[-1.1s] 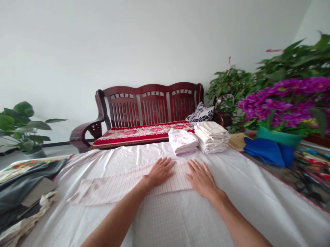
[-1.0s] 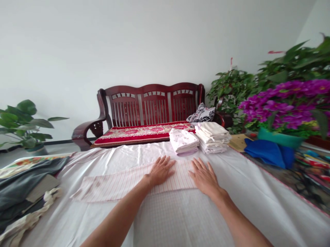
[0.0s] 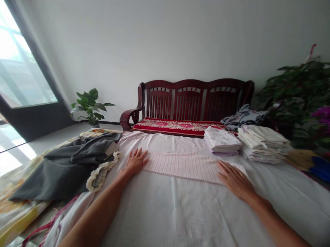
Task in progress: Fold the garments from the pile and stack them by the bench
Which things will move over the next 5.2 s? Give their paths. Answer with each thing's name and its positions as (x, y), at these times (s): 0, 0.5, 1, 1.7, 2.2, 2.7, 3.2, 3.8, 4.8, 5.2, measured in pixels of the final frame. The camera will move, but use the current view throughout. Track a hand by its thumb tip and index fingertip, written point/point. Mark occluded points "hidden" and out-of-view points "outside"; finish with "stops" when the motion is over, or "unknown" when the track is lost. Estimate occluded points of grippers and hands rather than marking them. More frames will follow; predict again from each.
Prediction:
left hand: (148, 159)/(148, 152) (143, 158)/(145, 157) (132, 156)/(133, 154) (131, 156)/(134, 153) (130, 155)/(133, 152) (130, 156)/(133, 154) (137, 154)/(140, 152) (148, 164)/(151, 157) (137, 155)/(129, 160) (137, 151)/(136, 150)
right hand: (220, 175)/(217, 165) (203, 177)/(200, 175) (189, 174)/(187, 177) (190, 173)/(188, 177) (189, 174)/(189, 178) (189, 175)/(188, 179) (187, 178)/(186, 181) (216, 172)/(215, 163) (203, 171)/(195, 167) (204, 173)/(194, 169)

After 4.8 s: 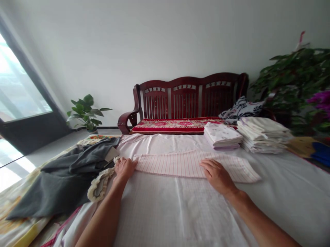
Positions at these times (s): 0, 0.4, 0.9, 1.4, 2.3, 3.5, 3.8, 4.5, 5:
pink striped pants: (187, 165) (189, 165) (201, 165) (201, 164) (204, 163) (214, 166) (214, 166) (214, 168) (197, 157)
left hand: (137, 159)/(130, 164) (137, 155)/(136, 153) (170, 163)/(169, 153) (176, 163)/(173, 152) (171, 171)/(178, 157) (185, 182)/(195, 173) (187, 183)/(195, 174) unknown
right hand: (206, 168)/(198, 165) (207, 171)/(197, 167) (204, 172)/(195, 166) (177, 155)/(179, 150) (220, 151)/(218, 145) (244, 161)/(243, 152) (246, 164)/(242, 155) (243, 163)/(248, 168) (224, 151)/(226, 151)

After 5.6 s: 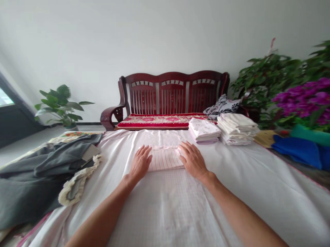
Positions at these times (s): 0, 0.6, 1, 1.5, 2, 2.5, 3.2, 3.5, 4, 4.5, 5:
pink striped pants: (165, 158) (165, 158) (165, 158) (165, 158) (165, 158) (165, 158) (163, 158) (164, 157) (169, 152) (171, 152) (172, 151)
left hand: (150, 156)/(152, 148) (152, 162)/(150, 152) (148, 162)/(147, 152) (147, 162)/(146, 153) (146, 161)/(145, 153) (139, 156)/(136, 157) (145, 156)/(145, 158) (151, 151)/(149, 152) (169, 151)/(168, 145) (167, 166)/(167, 153) (162, 166)/(168, 155)
right hand: (181, 155)/(179, 146) (182, 156)/(178, 150) (192, 150)/(190, 143) (191, 152)/(188, 146) (189, 154)/(187, 149) (182, 154)/(178, 146) (159, 160)/(158, 151) (160, 156)/(158, 153) (170, 149)/(168, 150) (176, 148)/(175, 141) (179, 149)/(177, 141)

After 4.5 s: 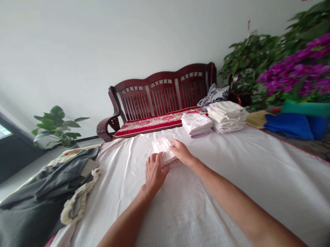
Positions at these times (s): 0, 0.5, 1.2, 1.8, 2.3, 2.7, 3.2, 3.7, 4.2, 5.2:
pink striped pants: (166, 152) (166, 150) (170, 151) (170, 154) (170, 154) (171, 154) (173, 149) (194, 109) (198, 114) (193, 116)
left hand: (164, 166)/(162, 153) (159, 167)/(164, 155) (162, 170)/(172, 160) (166, 147)/(168, 141) (168, 151)/(165, 143) (164, 155)/(159, 151) (167, 153)/(164, 151) (190, 118)/(186, 113) (190, 124)/(187, 117) (188, 132)/(189, 126)
right hand: (170, 147)/(169, 140) (174, 147)/(171, 139) (179, 150)/(175, 142) (171, 154)/(169, 144) (173, 154)/(173, 143) (177, 153)/(186, 143) (181, 152)/(185, 148) (201, 112)/(203, 110) (205, 115)/(206, 112) (198, 119)/(197, 114)

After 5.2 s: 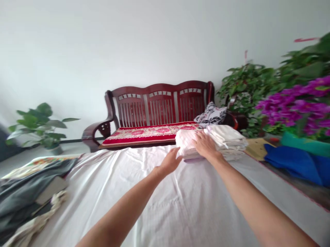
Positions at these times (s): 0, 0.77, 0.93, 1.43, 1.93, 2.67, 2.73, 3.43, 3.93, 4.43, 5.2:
pink striped pants: (189, 140) (113, 174) stops
grey leggings with cream cuffs: (41, 173) (41, 173) (43, 183) (58, 180) (76, 175) (76, 175) (76, 175) (76, 175) (76, 175) (78, 176) (127, 190)
left hand: (182, 156)/(183, 149) (5, 217)/outside (9, 222)/outside unknown
right hand: (193, 141)/(193, 135) (127, 196)/(122, 197) (122, 196)/(116, 198) (117, 195)/(113, 191) (119, 197)/(115, 193) (69, 221)/(59, 211) (70, 219)/(60, 210) (95, 202)/(91, 193) (118, 196)/(111, 196) (119, 196)/(111, 198) (148, 161)/(142, 164)

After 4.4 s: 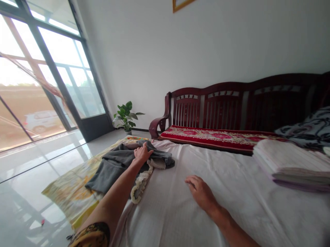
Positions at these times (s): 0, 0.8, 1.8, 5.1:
grey leggings with cream cuffs: (156, 155) (201, 182) (220, 199) (247, 215)
left hand: (151, 151)/(146, 145) (207, 206)/(216, 199) (179, 174)/(178, 176) (167, 197)/(165, 192)
right hand: (191, 184)/(184, 183) (224, 164)/(213, 164) unknown

